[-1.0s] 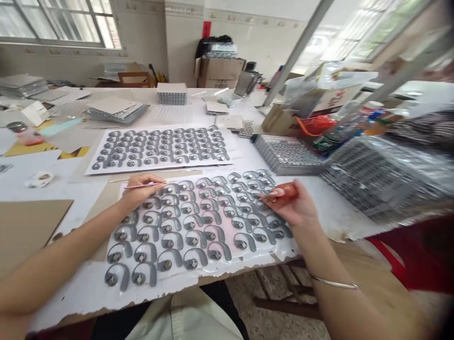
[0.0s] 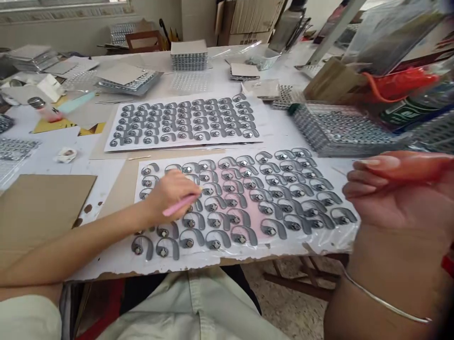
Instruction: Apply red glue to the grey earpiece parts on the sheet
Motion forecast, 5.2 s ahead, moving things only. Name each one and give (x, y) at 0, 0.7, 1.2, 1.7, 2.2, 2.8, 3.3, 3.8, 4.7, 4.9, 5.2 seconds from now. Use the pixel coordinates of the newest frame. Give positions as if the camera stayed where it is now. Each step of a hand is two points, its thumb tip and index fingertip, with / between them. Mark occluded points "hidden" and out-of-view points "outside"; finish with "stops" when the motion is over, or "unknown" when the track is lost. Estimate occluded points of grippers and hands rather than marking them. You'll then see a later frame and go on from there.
red glue bottle: (415, 168) (262, 170) (238, 182) (227, 185) (227, 185) (228, 184) (229, 183) (230, 183) (255, 190) (249, 193) (245, 199)
pink tweezers: (182, 203) (193, 217) (194, 222) stops
left hand: (199, 193)/(202, 195) (204, 201)/(201, 206) (205, 203)/(198, 211) stops
right hand: outside/(391, 173) (257, 164)/(259, 158) (227, 177)/(233, 178) (213, 180)/(221, 184) (214, 180)/(221, 184) (215, 178)/(222, 184) (216, 178)/(223, 183) (217, 178)/(224, 182) (240, 184)/(247, 181) (240, 193)/(249, 181) (234, 195)/(239, 189)

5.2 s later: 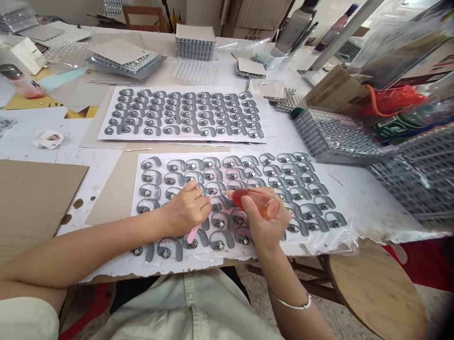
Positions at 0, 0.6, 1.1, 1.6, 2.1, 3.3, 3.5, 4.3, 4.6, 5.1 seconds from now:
red glue bottle: (254, 201) (250, 200) (247, 207) (247, 209) (241, 210) (244, 209) stops
pink tweezers: (197, 225) (197, 226) (197, 223) (195, 218) (192, 214) (194, 201) stops
left hand: (209, 205)/(202, 211) (208, 204)/(203, 211) (204, 204)/(216, 209) (205, 204)/(214, 207) (205, 204)/(212, 205) (208, 198)/(208, 200) stops
right hand: (243, 197)/(248, 191) (238, 195)/(244, 191) (234, 207)/(242, 194) (229, 210)/(239, 194) (224, 212)/(236, 196) (230, 204)/(241, 196) stops

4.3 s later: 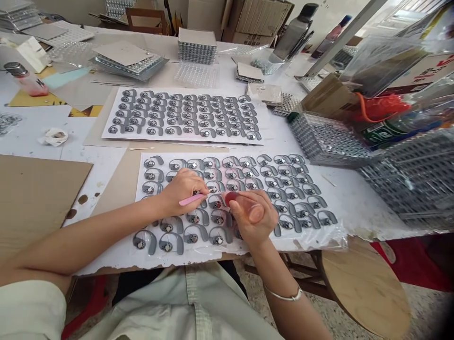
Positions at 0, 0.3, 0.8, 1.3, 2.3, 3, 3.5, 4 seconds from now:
red glue bottle: (245, 206) (245, 205) (245, 205) (247, 204) (245, 203) (245, 203) (320, 198) (263, 215)
pink tweezers: (194, 198) (194, 198) (194, 196) (193, 197) (193, 196) (193, 195) (195, 199) (203, 242)
left hand: (207, 195)/(207, 198) (207, 195)/(206, 199) (206, 196)/(207, 198) (206, 195)/(207, 198) (206, 195)/(206, 198) (207, 195)/(208, 197) (210, 197)/(208, 200) (218, 221)/(216, 224)
right hand: (231, 200)/(240, 195) (232, 200)/(241, 195) (231, 201)/(240, 196) (235, 199)/(241, 196) (234, 198)/(238, 196) (233, 198)/(238, 196) (345, 194)/(303, 195) (260, 212)/(259, 203)

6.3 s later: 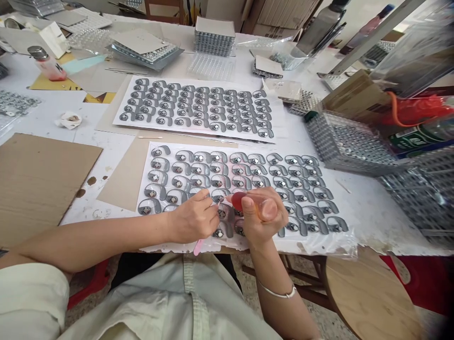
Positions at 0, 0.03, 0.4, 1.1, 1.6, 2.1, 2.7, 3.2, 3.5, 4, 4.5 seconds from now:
pink tweezers: (201, 237) (202, 237) (202, 237) (201, 237) (202, 234) (201, 234) (202, 215) (199, 207) (199, 205) stops
left hand: (217, 214)/(209, 219) (217, 214)/(209, 219) (217, 214)/(209, 219) (218, 214)/(208, 220) (219, 213)/(210, 218) (219, 213)/(207, 218) (211, 207)/(212, 212) (212, 205)/(212, 210) stops
right hand: (241, 196)/(247, 199) (242, 196)/(247, 199) (243, 197)/(248, 200) (246, 198)/(249, 200) (244, 200)/(250, 203) (244, 203)/(251, 204) (245, 203)/(251, 205) (247, 202)/(250, 206) (247, 202)/(250, 206) (251, 203)/(252, 207) (247, 202)/(248, 206)

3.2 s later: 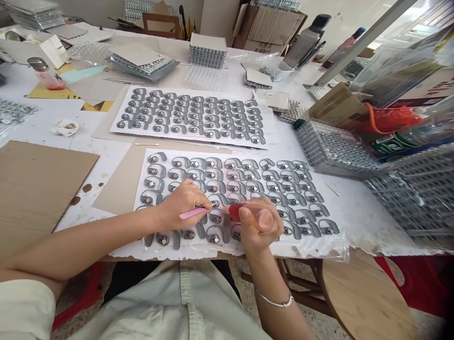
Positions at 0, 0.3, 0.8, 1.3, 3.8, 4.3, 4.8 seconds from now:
red glue bottle: (251, 215) (251, 215) (254, 215) (250, 215) hidden hidden (349, 208)
pink tweezers: (195, 212) (194, 210) (194, 209) (194, 207) (129, 181) (109, 167) (189, 227)
white sheet of grey earpiece parts: (233, 197) (233, 197) (233, 197) (233, 197) (243, 200) (227, 187) (226, 185)
left hand: (208, 209)/(208, 215) (208, 209)/(208, 214) (207, 209)/(208, 213) (208, 208)/(208, 212) (156, 183)/(152, 178) (135, 165)/(131, 162) (208, 217)/(210, 218)

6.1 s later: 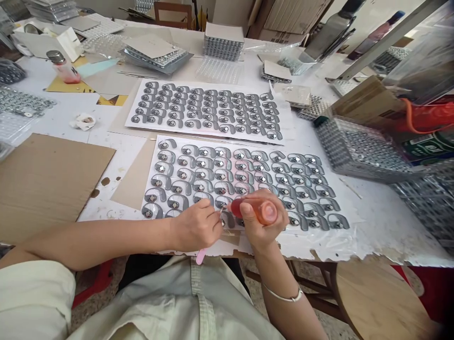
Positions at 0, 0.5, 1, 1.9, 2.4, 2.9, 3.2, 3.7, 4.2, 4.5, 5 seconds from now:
red glue bottle: (254, 210) (256, 210) (256, 208) (259, 209) (260, 212) (265, 218) (263, 216) (261, 219) stops
pink tweezers: (204, 247) (205, 246) (204, 246) (204, 246) (203, 243) (202, 241) (202, 241) (202, 240) (203, 237) (203, 230) (202, 225)
left hand: (221, 222)/(212, 227) (221, 223)/(213, 227) (220, 221)/(212, 228) (223, 224)/(216, 226) (221, 220)/(212, 226) (218, 217)/(211, 225) (217, 217)/(208, 225) (218, 218)/(209, 224) (215, 216)/(211, 222) (212, 214)/(212, 220) (213, 213)/(214, 219)
right hand: (240, 202)/(247, 202) (242, 202)/(249, 201) (242, 200)/(249, 201) (246, 200)/(251, 203) (245, 202)/(252, 205) (253, 208)/(261, 206) (251, 207)/(259, 206) (247, 211)/(257, 209) (244, 211)/(254, 211) (252, 214)/(261, 210) (247, 213)/(256, 211)

